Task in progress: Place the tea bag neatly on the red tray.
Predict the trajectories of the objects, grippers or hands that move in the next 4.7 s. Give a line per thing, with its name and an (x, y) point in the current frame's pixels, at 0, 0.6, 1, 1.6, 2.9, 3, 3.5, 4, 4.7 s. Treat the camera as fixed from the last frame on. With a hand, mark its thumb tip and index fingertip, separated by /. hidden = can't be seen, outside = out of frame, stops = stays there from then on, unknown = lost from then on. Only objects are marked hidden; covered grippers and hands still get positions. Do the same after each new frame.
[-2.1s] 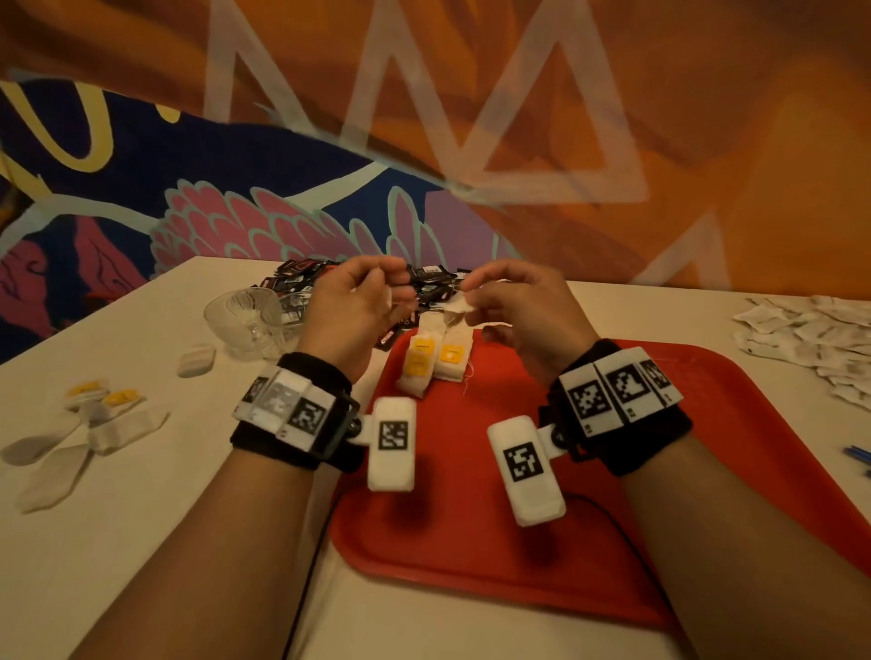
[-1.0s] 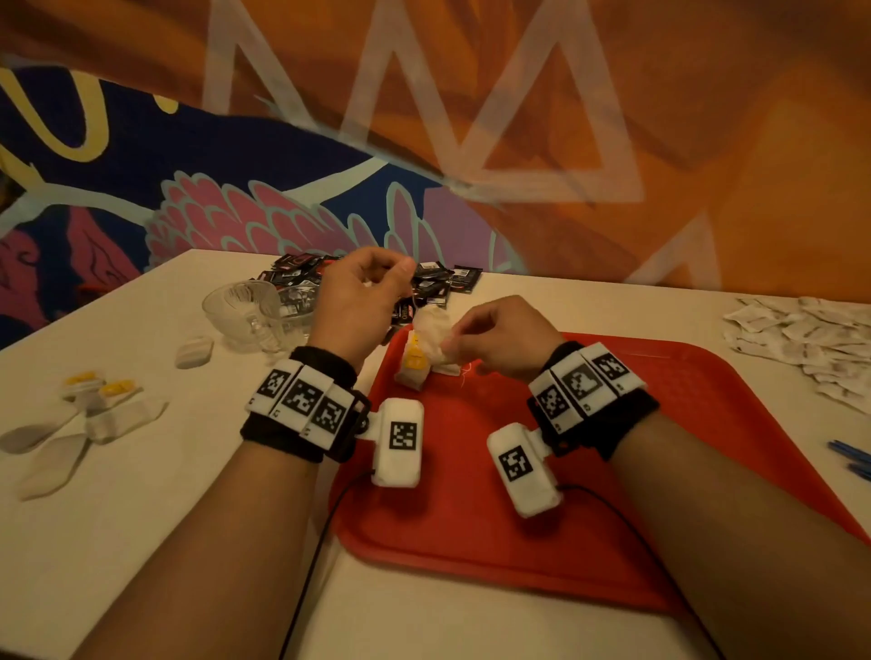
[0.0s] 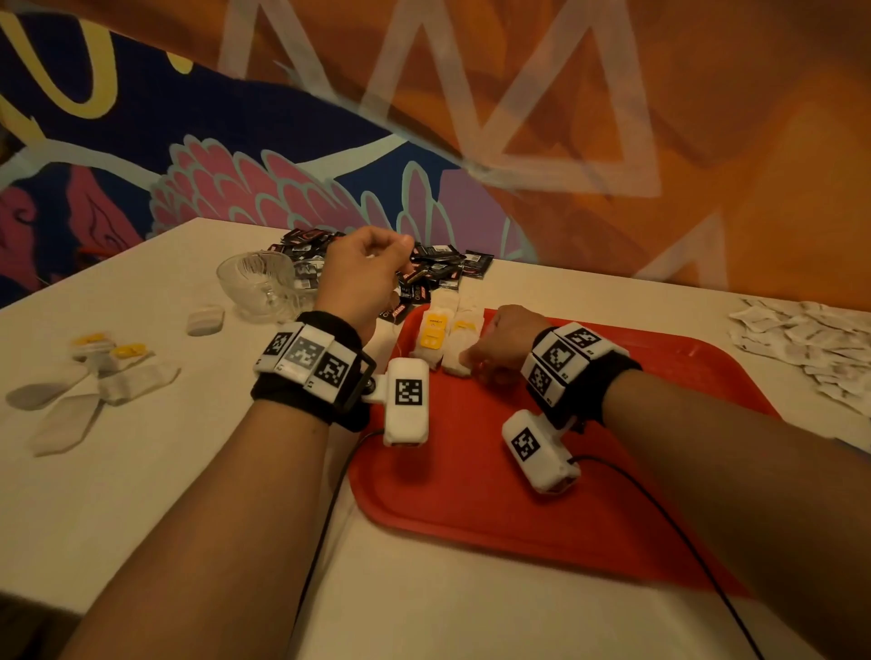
white tea bag: hidden (393, 284) (443, 302) (433, 273) (424, 359) stops
bunch of tea bags: (98, 378) (98, 378) (98, 378) (98, 378) (98, 378) (98, 378) (116, 376) (133, 374) (197, 313)
left hand: (404, 238)/(410, 243) (407, 241)/(419, 250) (449, 285)/(458, 279) (436, 258)/(441, 254) (404, 261)/(406, 259) (405, 262)/(409, 260) (175, 286)/(150, 290) (83, 412)/(131, 364) (211, 310)/(198, 305)
right hand: (455, 361)/(479, 351) (433, 288)/(431, 306) (480, 231)/(471, 247) (437, 287)/(442, 295) (417, 359)/(433, 369) (414, 347)/(430, 355) (409, 336)/(421, 345) (417, 342)/(429, 353) (423, 340)/(426, 352)

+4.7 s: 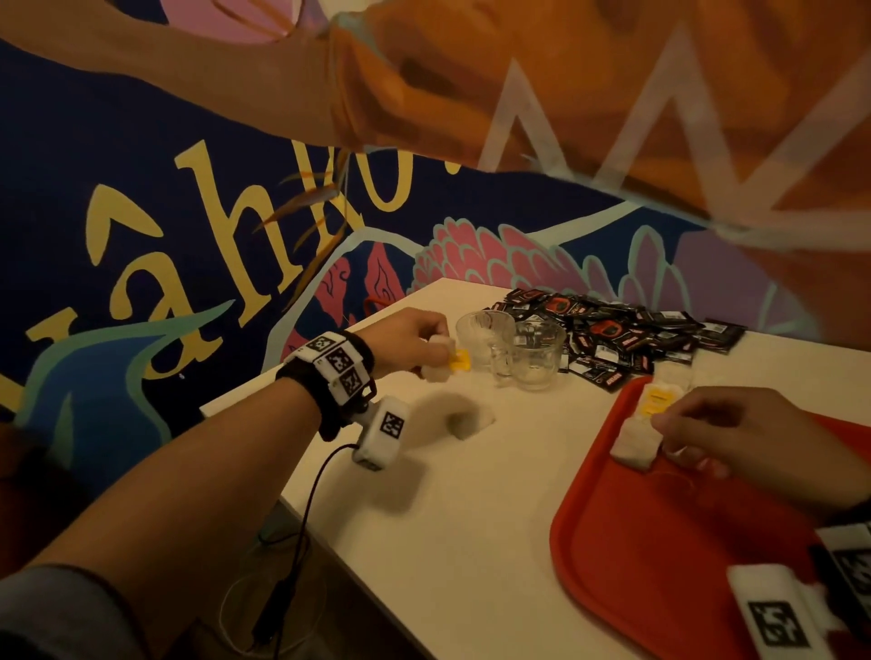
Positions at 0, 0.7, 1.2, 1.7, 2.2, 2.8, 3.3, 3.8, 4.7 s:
bunch of tea bags: (444, 359) (698, 372) (702, 383) (705, 403) (694, 391) (673, 389) (706, 348) (664, 336) (610, 367)
tea bag with yellow tag: hidden hidden hidden hidden (749, 351) (832, 338) (795, 357) (742, 361) (671, 457)
left hand: (454, 358)/(446, 353) (707, 366)/(757, 348) (714, 343)/(739, 367) (718, 316)/(735, 400) (738, 342)/(765, 370) (712, 362)/(687, 356) (797, 343)/(776, 345) (724, 332)/(724, 332) (643, 345)/(641, 351)
right hand: (648, 420)/(649, 432) (732, 376)/(723, 353) (724, 378)/(722, 353) (716, 377)/(715, 370) (756, 349)/(778, 351) (860, 319)/outside (762, 354)/(774, 347) (737, 362)/(747, 356) (670, 468)/(693, 459)

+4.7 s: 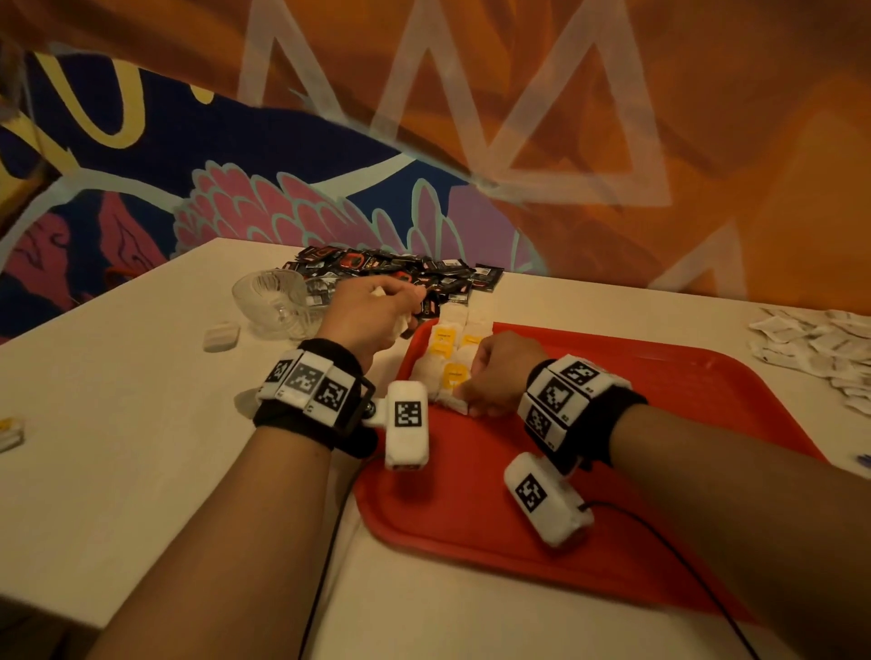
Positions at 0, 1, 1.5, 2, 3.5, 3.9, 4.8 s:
bunch of tea bags: (395, 313) (396, 314) (419, 329) (440, 328) (427, 282) (408, 286) (370, 293)
white tea bag: hidden hidden hidden (452, 313) (479, 276) (440, 320) (428, 388)
left hand: (421, 288)/(420, 294) (416, 284)/(414, 295) (433, 262)/(438, 302) (455, 243)/(467, 287) (474, 267)/(479, 268) (443, 258)/(448, 265) (372, 247)/(375, 256)
right hand: (454, 395)/(470, 383) (501, 356)/(503, 360) (466, 316)/(473, 309) (458, 316)/(459, 306) (488, 289)/(493, 289) (446, 336)/(459, 338) (420, 413)/(442, 386)

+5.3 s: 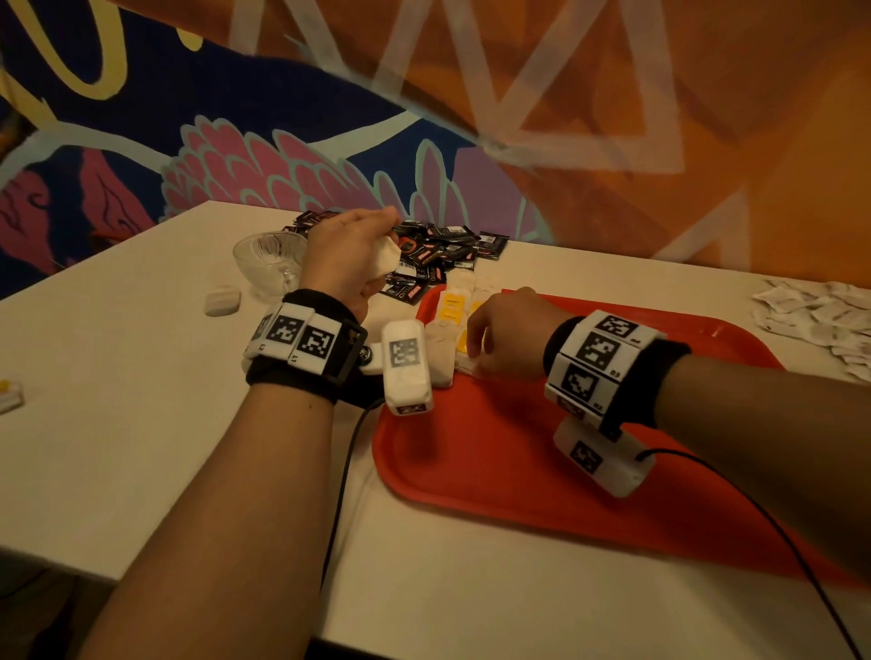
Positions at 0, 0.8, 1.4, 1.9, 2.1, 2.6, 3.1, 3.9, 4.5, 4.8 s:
bunch of tea bags: (386, 256) (393, 257) (411, 264) hidden hidden hidden hidden hidden hidden hidden
tea bag with yellow tag: (467, 359) (467, 348) (479, 340) stops
white tea bag: hidden hidden hidden (466, 272) (488, 248) (513, 244) (489, 240) (471, 367) stops
left hand: (391, 210)/(395, 221) (400, 213)/(403, 223) (409, 202)/(426, 230) (436, 172)/(474, 232) (490, 210)/(487, 245) (496, 242)/(500, 245) (472, 216)/(480, 213) (413, 193)/(423, 212) (428, 203)/(437, 221) (432, 184)/(464, 231)
right hand: (476, 367)/(469, 359) (450, 373)/(447, 348) (434, 319)/(443, 306) (463, 267)/(469, 260) (492, 241)/(495, 233) (512, 224)/(520, 207) (485, 253)/(493, 250) (477, 376)/(486, 380) (470, 367)/(492, 348) (448, 303)/(468, 288)

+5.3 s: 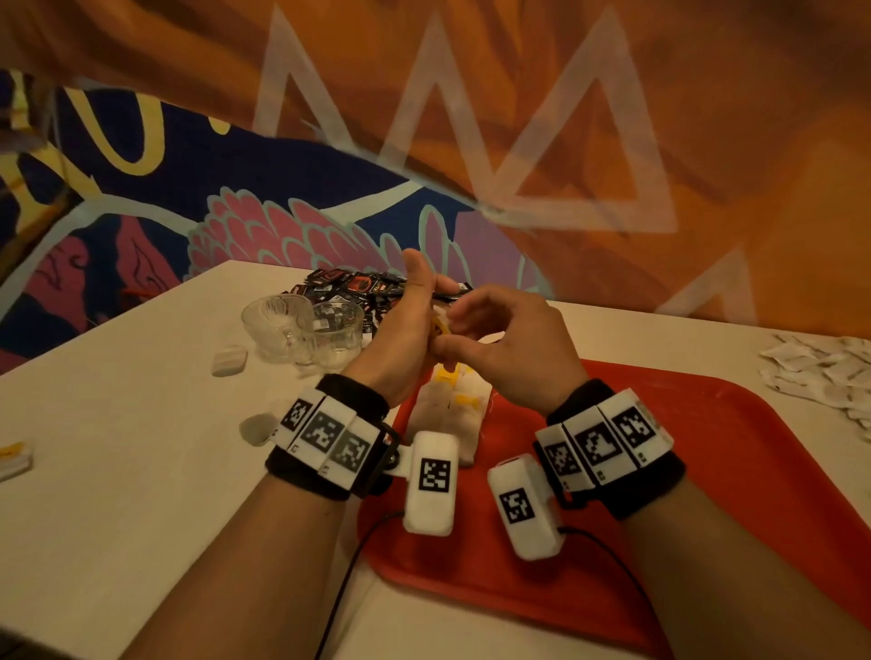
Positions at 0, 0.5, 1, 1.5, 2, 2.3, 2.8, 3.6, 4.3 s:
tea bag with yellow tag: (440, 327) (468, 302) (472, 289) (479, 298) (482, 311) (487, 305) (468, 304) (412, 443) (417, 458)
left hand: (416, 252)/(468, 296) (468, 318)/(465, 276) (457, 290)/(462, 283) (465, 289)/(466, 280) (465, 297)/(474, 296) (473, 292)/(479, 286) (465, 289)/(464, 279) (417, 439)/(406, 432) (415, 459)/(422, 449)
right hand: (433, 340)/(445, 320) (478, 297)/(485, 299) (467, 309)/(483, 305) (478, 303)/(482, 303) (475, 323)/(471, 301) (473, 310)/(476, 294) (476, 321)/(479, 311) (464, 410)/(470, 405) (449, 461)/(455, 447)

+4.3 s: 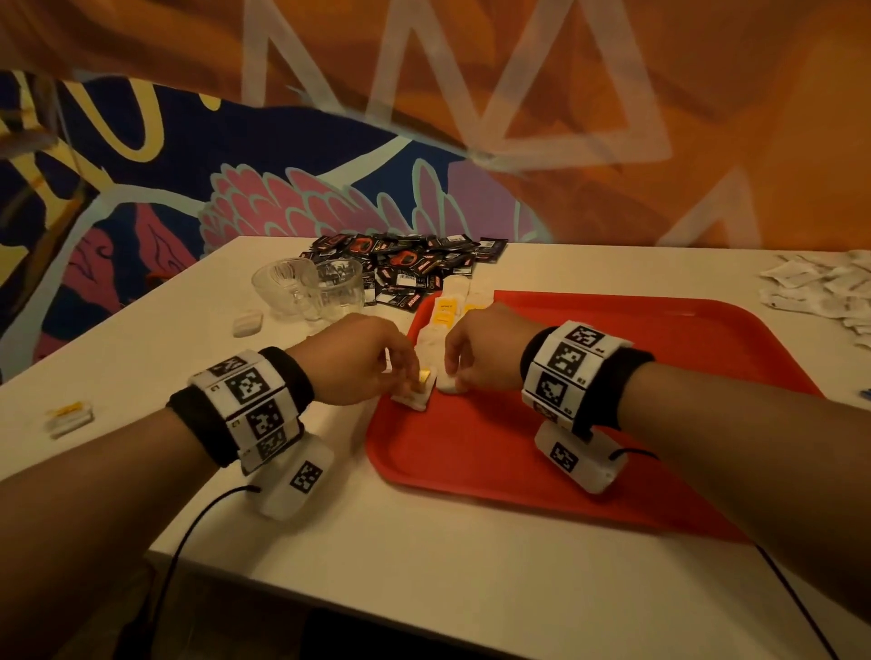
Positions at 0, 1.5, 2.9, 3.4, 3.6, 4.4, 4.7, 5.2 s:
white tea bag: (276, 372) (276, 372) (281, 366) (394, 247) (452, 229) (464, 255) (460, 279) (444, 364)
left hand: (414, 388)/(420, 379) (161, 360)/(166, 356) (278, 373)/(281, 371) (394, 269)/(420, 255) (459, 252)/(462, 224) (461, 236)/(463, 248) (450, 241)/(457, 251) (372, 233)/(385, 244)
right hand: (447, 389)/(450, 376) (372, 347)/(374, 346) (395, 332)/(400, 330) (450, 253)/(456, 256) (471, 239)/(479, 229) (471, 255)/(486, 239) (458, 279)/(467, 273) (452, 375)/(465, 369)

